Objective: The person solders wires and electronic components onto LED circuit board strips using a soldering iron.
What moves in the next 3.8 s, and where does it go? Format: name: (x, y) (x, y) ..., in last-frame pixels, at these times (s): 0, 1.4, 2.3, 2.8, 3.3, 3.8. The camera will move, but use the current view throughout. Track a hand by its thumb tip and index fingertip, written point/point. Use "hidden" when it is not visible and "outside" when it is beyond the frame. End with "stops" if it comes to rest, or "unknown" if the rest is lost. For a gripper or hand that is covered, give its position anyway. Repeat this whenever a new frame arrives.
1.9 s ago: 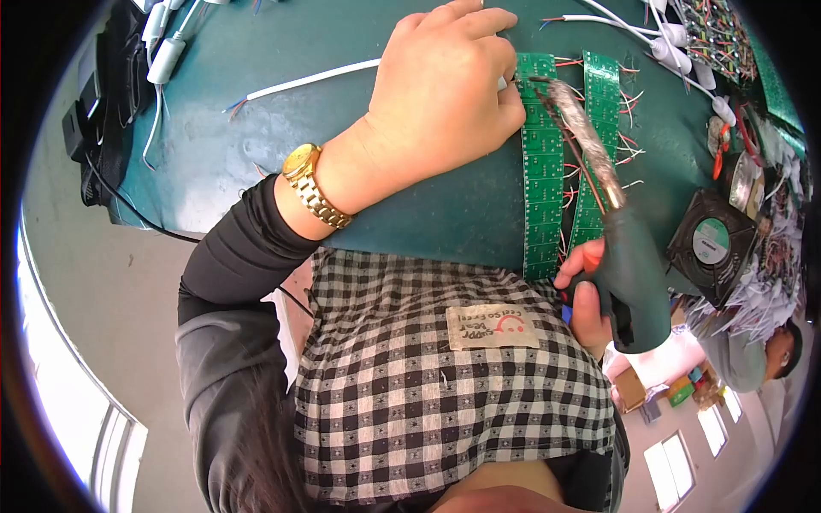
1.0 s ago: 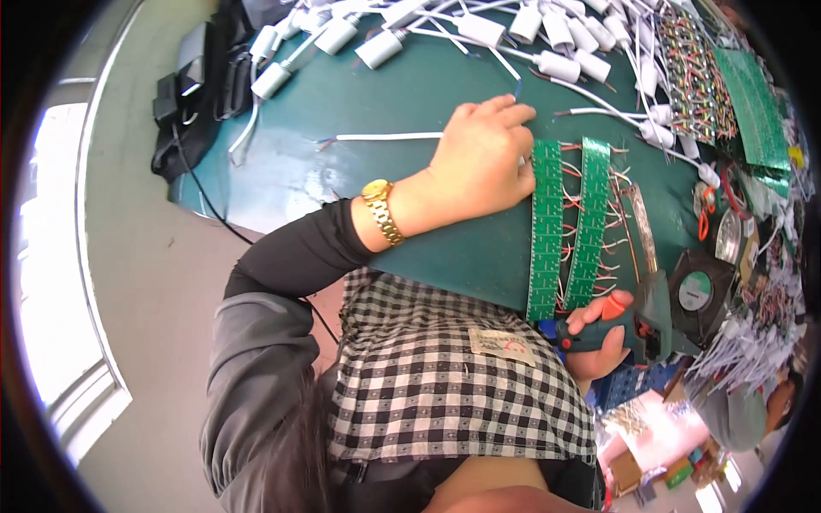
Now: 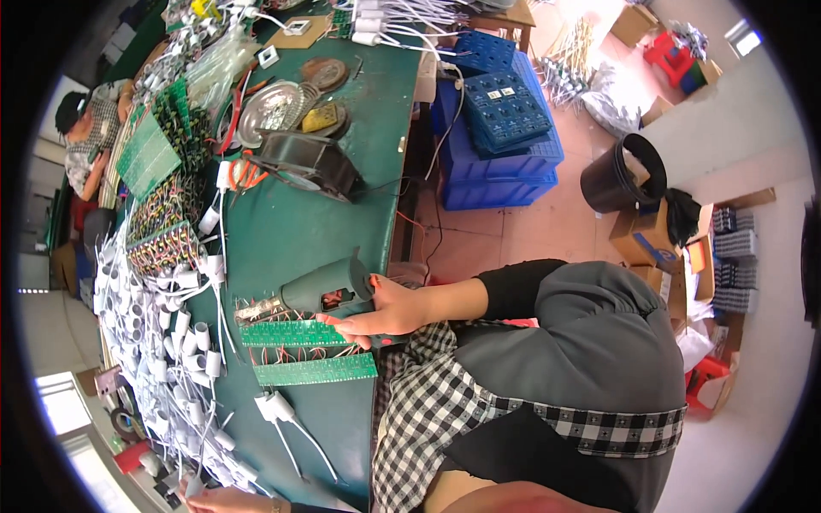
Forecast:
soldering gun with orange trigger: (323, 290) (335, 273) (341, 315) (316, 313) (334, 323) (336, 322)
white lamp socket with cable: (194, 489) (302, 406) (291, 394) (291, 390) hidden hidden
left hand: (187, 500)/(181, 492) (318, 403)/(304, 400) (286, 384)/(284, 390) stops
right hand: (341, 332)/(330, 323) (370, 307)/(337, 295) (376, 355)/(347, 336) (361, 351)/(326, 335) (373, 357)/(360, 357) (376, 355)/(366, 357)

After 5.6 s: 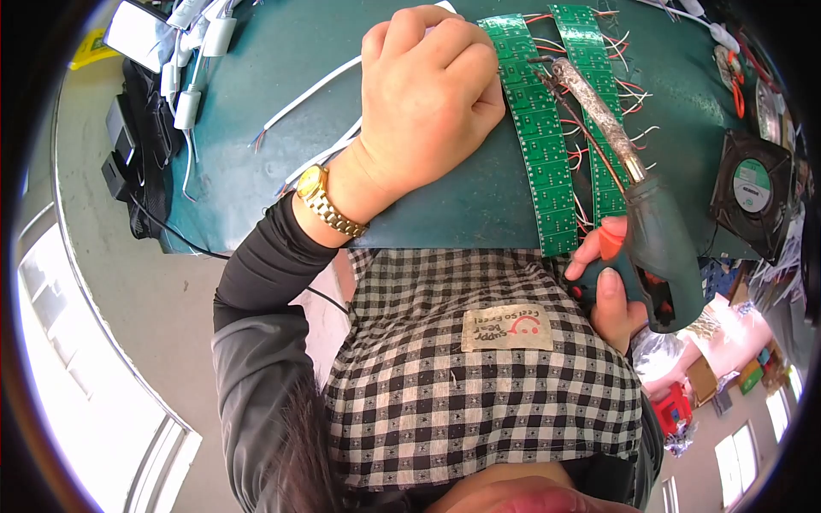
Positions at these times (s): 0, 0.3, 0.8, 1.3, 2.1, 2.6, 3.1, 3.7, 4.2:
soldering gun with orange trigger: (652, 218) (645, 215) (631, 212) (615, 228) (619, 216) (629, 233) (670, 244) (700, 222) (695, 218)
white lamp socket with cable: hidden hidden (473, 85) hidden hidden hidden hidden (475, 86) (446, 95)
left hand: (479, 69)/(487, 68) (490, 48)/(494, 49) (473, 72)/(487, 67) (471, 70)/(482, 66) (484, 70)/(485, 69) (481, 68)/(481, 66) (478, 68)/(484, 70) (470, 82)/(482, 55) (355, 108)/(362, 96)
right hand: (603, 270)/(606, 214) (598, 268)/(601, 211) (582, 265)/(582, 241) (574, 263)/(579, 239) (574, 256)/(576, 239) (570, 265)/(582, 224) (614, 277)/(633, 224) (660, 255)/(660, 204) (651, 253)/(650, 200)

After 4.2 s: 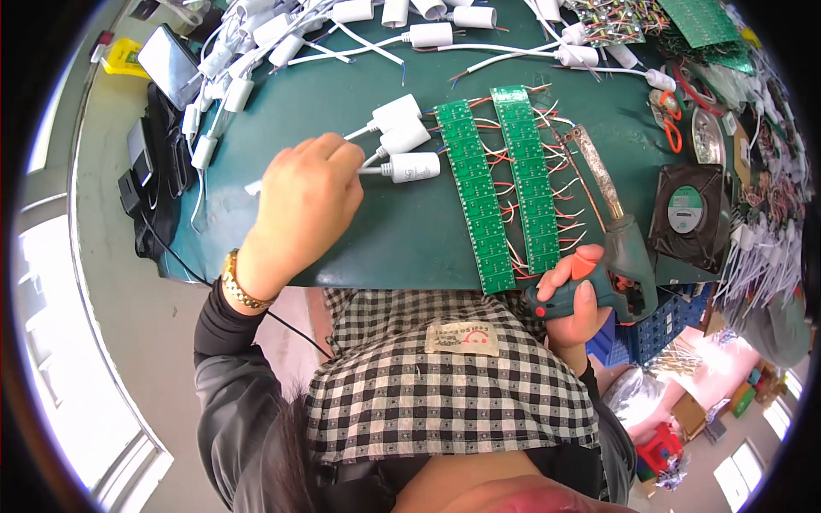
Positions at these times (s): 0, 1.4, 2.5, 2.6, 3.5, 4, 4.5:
soldering gun with orange trigger: (625, 250) (621, 269) (566, 273) (567, 273) (561, 295) stops
white lamp socket with cable: (414, 167) (408, 147) hidden hidden hidden hidden hidden
white lamp socket with cable: hidden hidden (419, 175) (428, 171) (443, 166) hidden hidden
right hand: (586, 285)/(583, 242) (582, 296)/(587, 255) (525, 314)/(526, 283) (529, 311)/(529, 286) (519, 318)/(528, 301) (520, 316)/(532, 296) (533, 315)/(537, 291)

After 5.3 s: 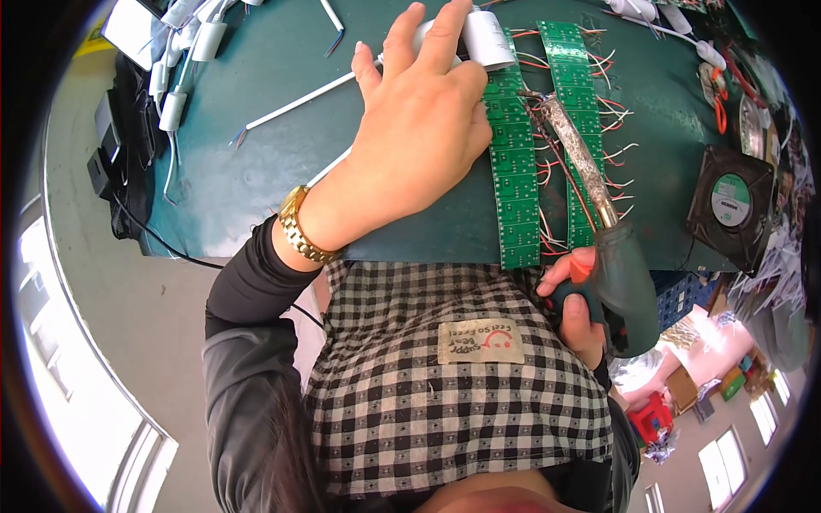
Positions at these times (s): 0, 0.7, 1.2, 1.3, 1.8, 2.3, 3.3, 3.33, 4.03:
soldering gun with orange trigger: (618, 259) (622, 256) (617, 258) (617, 252) (599, 231) (585, 235) (616, 240) (616, 239) (608, 246)
left hand: (471, 102)/(461, 87) (474, 99)/(462, 84) (467, 88)/(466, 75) (485, 95)/(484, 83) (458, 98)/(454, 90) (467, 92)/(458, 84) (466, 92)/(454, 77) (466, 92)/(454, 76) (474, 85)/(470, 66)
right hand: (564, 298)/(577, 245) (564, 297)/(579, 245) (564, 300)/(575, 248) (567, 296)/(577, 243) (549, 280)/(549, 266) (545, 277)/(550, 255) (562, 288)/(577, 231) (562, 288)/(577, 231) (554, 292)/(564, 241)

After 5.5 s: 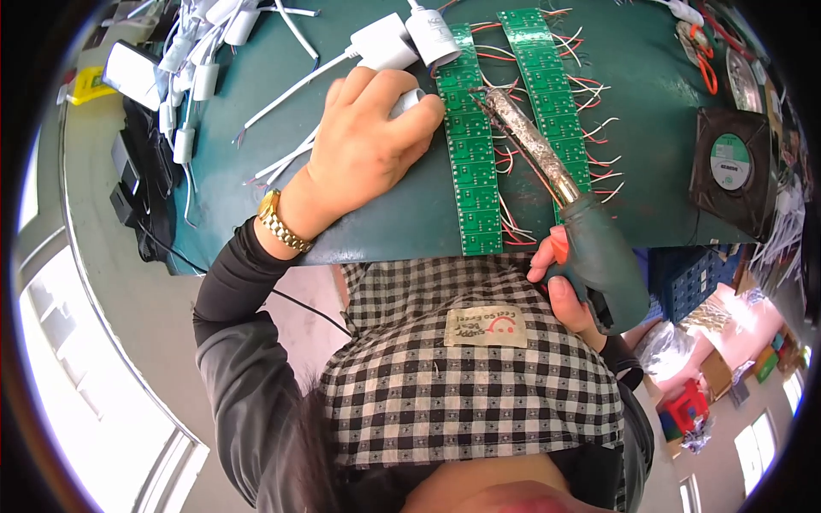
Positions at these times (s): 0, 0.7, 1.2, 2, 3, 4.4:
soldering gun with orange trigger: (593, 231) (595, 238) (580, 218) (592, 218) stops
green circuit board strip: (471, 139) (471, 139) (453, 142) stops
white lamp socket with cable: (407, 104) (391, 97) hidden hidden hidden hidden
left hand: (419, 124)/(434, 112) (412, 86)/(414, 78) (417, 87)/(418, 74) (419, 82)/(419, 56) (421, 87)/(418, 63) (413, 91)/(416, 70)
right hand: (541, 286)/(547, 225) (543, 278)/(544, 258) (524, 274)/(524, 253) (537, 275)/(542, 227) (540, 279)/(549, 219) (535, 278)/(547, 217)

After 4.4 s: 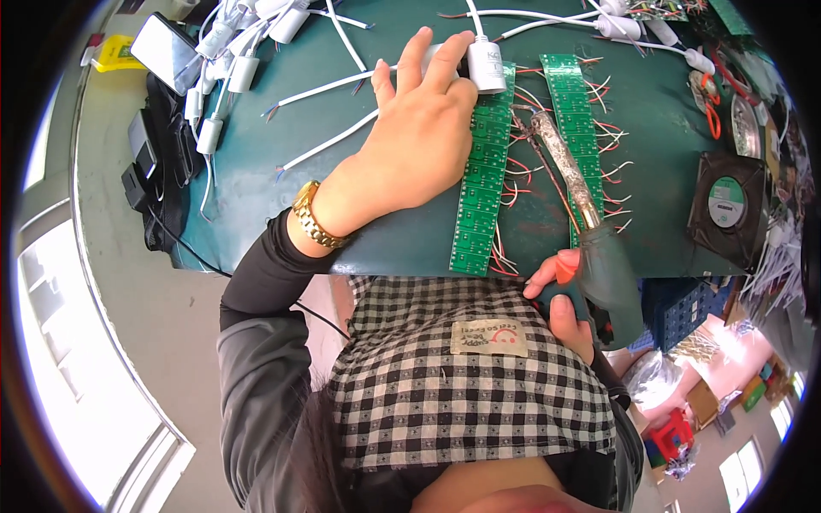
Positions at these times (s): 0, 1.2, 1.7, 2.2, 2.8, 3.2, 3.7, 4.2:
soldering gun with orange trigger: (603, 256) (619, 270) (628, 284) (616, 284) (614, 279) (610, 282) (612, 266) (599, 274)
white lamp socket with cable: hidden (395, 180) (391, 174) (383, 195) (392, 116) (419, 151) hidden hidden
left hand: (452, 118)/(457, 98) (316, 184)/(307, 196) (404, 198)/(427, 178) (404, 219)/(385, 187) (404, 141)/(392, 109) (434, 170)/(443, 164) (470, 143)/(485, 134) (497, 129)/(501, 120)
right hand: (548, 302)/(563, 247) (561, 312)/(573, 254) (575, 314)/(592, 260) (565, 320)/(577, 264) (570, 329)/(578, 262) (559, 321)/(567, 259) (557, 308)/(571, 253) (562, 317)/(568, 273)

